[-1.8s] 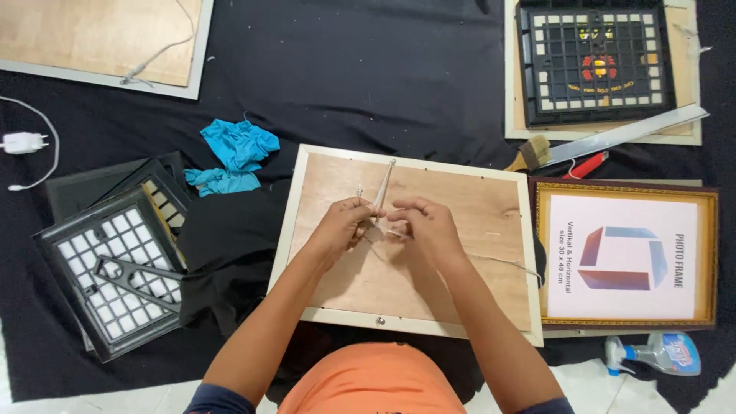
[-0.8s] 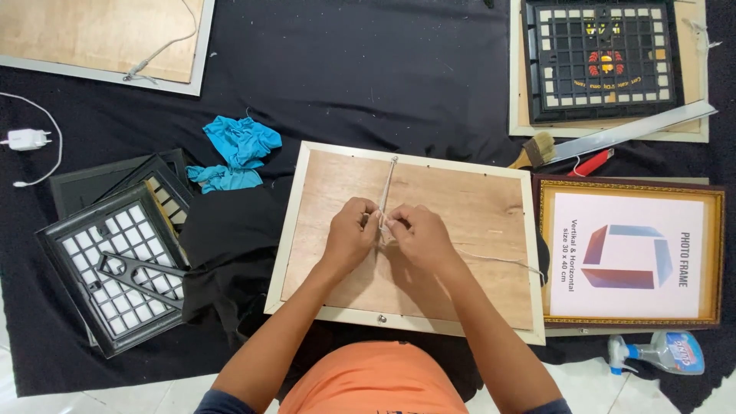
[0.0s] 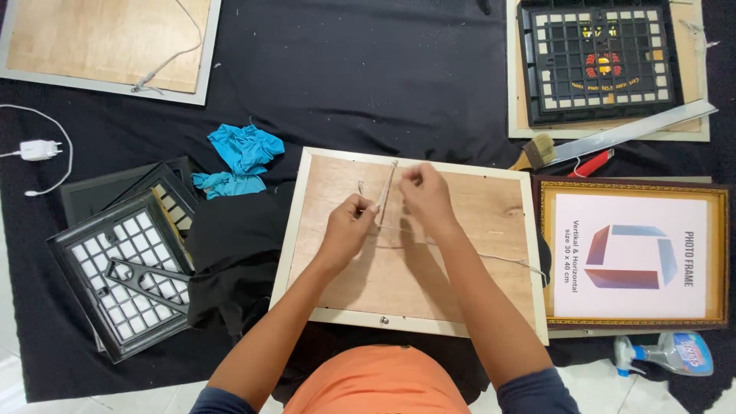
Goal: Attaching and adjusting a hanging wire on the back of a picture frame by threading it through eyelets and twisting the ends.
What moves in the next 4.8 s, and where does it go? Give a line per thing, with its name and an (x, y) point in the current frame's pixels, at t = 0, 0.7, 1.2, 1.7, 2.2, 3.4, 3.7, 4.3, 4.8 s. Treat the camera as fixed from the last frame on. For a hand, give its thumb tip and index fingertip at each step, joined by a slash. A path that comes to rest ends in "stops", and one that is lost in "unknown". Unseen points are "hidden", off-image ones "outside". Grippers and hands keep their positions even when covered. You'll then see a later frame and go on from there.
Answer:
white hanging cord: (437, 246) (426, 236) (425, 240) (452, 246) (424, 242) (418, 237) (455, 253) (464, 242) (457, 239)
left hand: (376, 210)/(377, 214) (370, 206)/(369, 209) (368, 209)/(371, 207) (367, 206)/(368, 210) (363, 211)/(365, 212) (369, 213)/(372, 212) (361, 206)/(365, 210) (371, 218)/(369, 219) (372, 210)/(373, 216)
right hand: (401, 188)/(399, 181) (387, 176)/(385, 186) (379, 178)/(381, 183) (374, 212)/(372, 214) (383, 201)/(385, 199) (384, 182)/(381, 187) (369, 213)/(369, 209) (376, 188)/(375, 195) (387, 195)/(381, 189)

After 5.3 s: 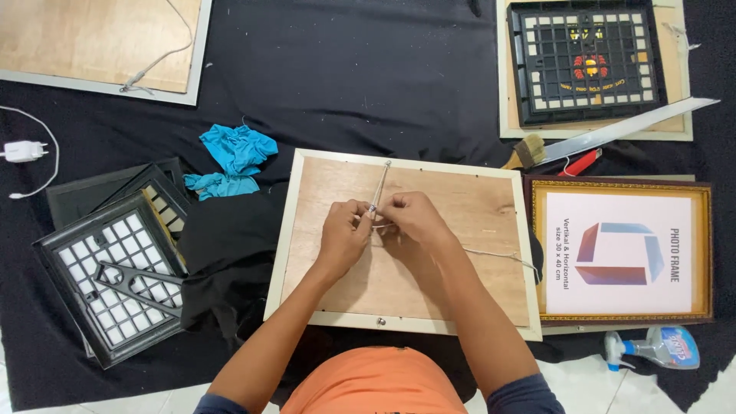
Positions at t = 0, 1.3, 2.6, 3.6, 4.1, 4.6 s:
white hanging cord: (465, 251) (465, 258) (426, 240) (428, 240) (425, 241) (461, 249)
right hand: (382, 210)/(380, 212) (379, 213)/(378, 216) (387, 197)/(376, 194) (390, 201)/(390, 204) (384, 203)/(382, 201) (384, 202)/(390, 210)

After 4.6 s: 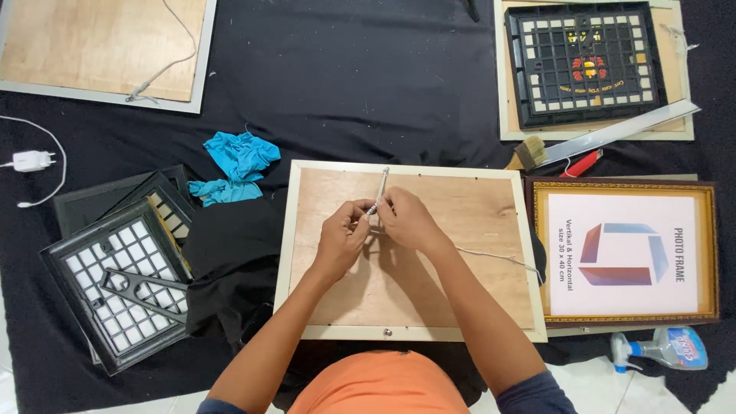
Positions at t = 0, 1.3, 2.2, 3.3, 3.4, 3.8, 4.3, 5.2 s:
cream picture frame with plywood back: (408, 250) (408, 250) (408, 250) (414, 225) (413, 225) (407, 225) (410, 213) (410, 213)
white hanging cord: (458, 248) (449, 248) (404, 279) (489, 229) (494, 240) (529, 247) (502, 206) (481, 198)
left hand: (367, 218)/(368, 225) (371, 225)/(369, 230) (370, 273)/(369, 285) (322, 158)/(317, 167) (322, 158)/(316, 165) (312, 178)/(288, 155) (392, 270)/(396, 242) (346, 224)/(355, 238)
right hand: (381, 204)/(387, 212) (373, 212)/(377, 226) (383, 171)/(383, 185) (534, 252)/(544, 258) (538, 259)/(545, 263) (659, 332)/(640, 327) (492, 239)/(485, 229) (558, 178)/(557, 162)

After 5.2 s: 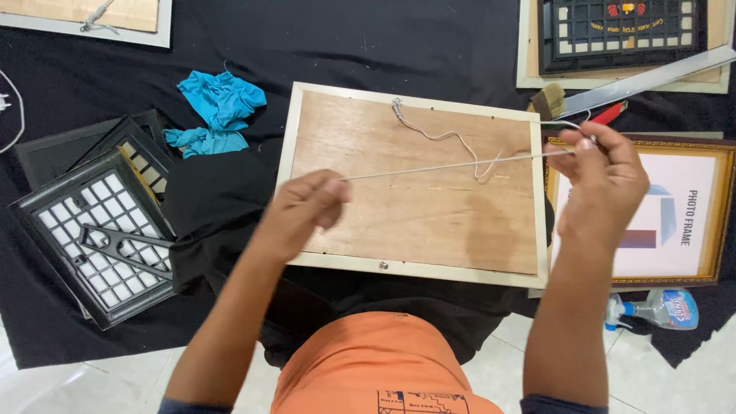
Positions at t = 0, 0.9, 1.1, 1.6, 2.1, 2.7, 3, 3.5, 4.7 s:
white hanging cord: (495, 162) (484, 151) (485, 158) (481, 156) (481, 154) (491, 155) (494, 154) (480, 152) (482, 187)
left hand: (339, 185)/(348, 201) (386, 213)/(386, 219) (376, 219)/(372, 233) (387, 237)/(381, 257) (386, 244)/(381, 256) (380, 261)/(378, 257) (381, 260)/(379, 255) (370, 254)/(374, 243) (424, 241)/(398, 219)
right hand: (583, 142)/(586, 123) (400, 225)/(405, 175) (406, 223)/(396, 220) (396, 252)/(391, 242) (403, 257)/(398, 261) (402, 259)/(398, 256) (400, 259)/(397, 258) (394, 255)/(391, 254) (610, 220)/(593, 211)

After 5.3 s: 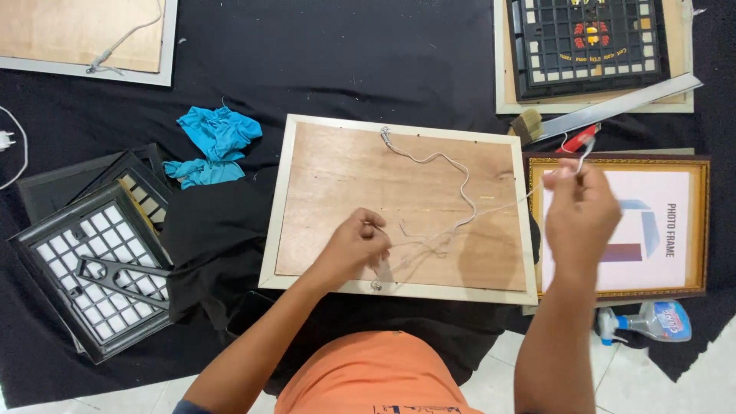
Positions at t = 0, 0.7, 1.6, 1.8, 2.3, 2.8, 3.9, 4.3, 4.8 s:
white hanging cord: (458, 225) (451, 189) (415, 192) (410, 197) (409, 204) (410, 203) (409, 204) (409, 204) (417, 201)
left hand: (385, 242)/(384, 228) (356, 197)/(354, 185) (396, 212)/(394, 176) (393, 207)/(392, 175) (396, 216)/(398, 214) (390, 204)/(396, 205) (386, 209)/(390, 209) stops
right hand: (560, 174)/(570, 161) (404, 242)/(401, 239) (417, 201)/(401, 191) (409, 204)/(400, 207) (415, 194)/(412, 206) (412, 226)/(403, 221) (408, 208)/(411, 189) (411, 214)/(417, 208) (387, 230)/(382, 230)

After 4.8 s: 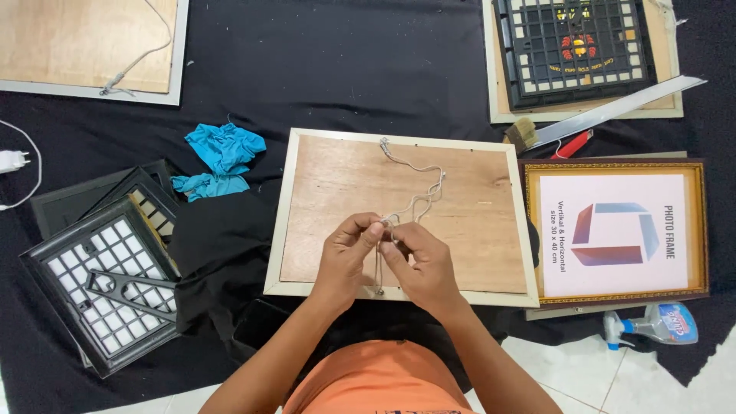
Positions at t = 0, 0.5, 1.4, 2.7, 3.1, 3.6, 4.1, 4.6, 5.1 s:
white hanging cord: (412, 212) (406, 216) (393, 213) (405, 217) (406, 215) (399, 212) (400, 215) (400, 216) (406, 216)
left hand: (380, 224)/(384, 223) (385, 238)/(392, 242) (389, 247)/(390, 246) (387, 239)/(388, 244) (384, 235)/(387, 239) (379, 232)/(383, 233) (387, 238)/(391, 235) (388, 239)/(392, 237) (395, 256)/(397, 253)
right hand: (384, 241)/(379, 241) (393, 239)/(395, 249) (393, 223)/(381, 217) (394, 263)/(397, 235) (381, 254)/(389, 239) (384, 254)/(383, 241) (393, 254)/(390, 234) (399, 247)/(388, 237) (403, 253)/(394, 239)

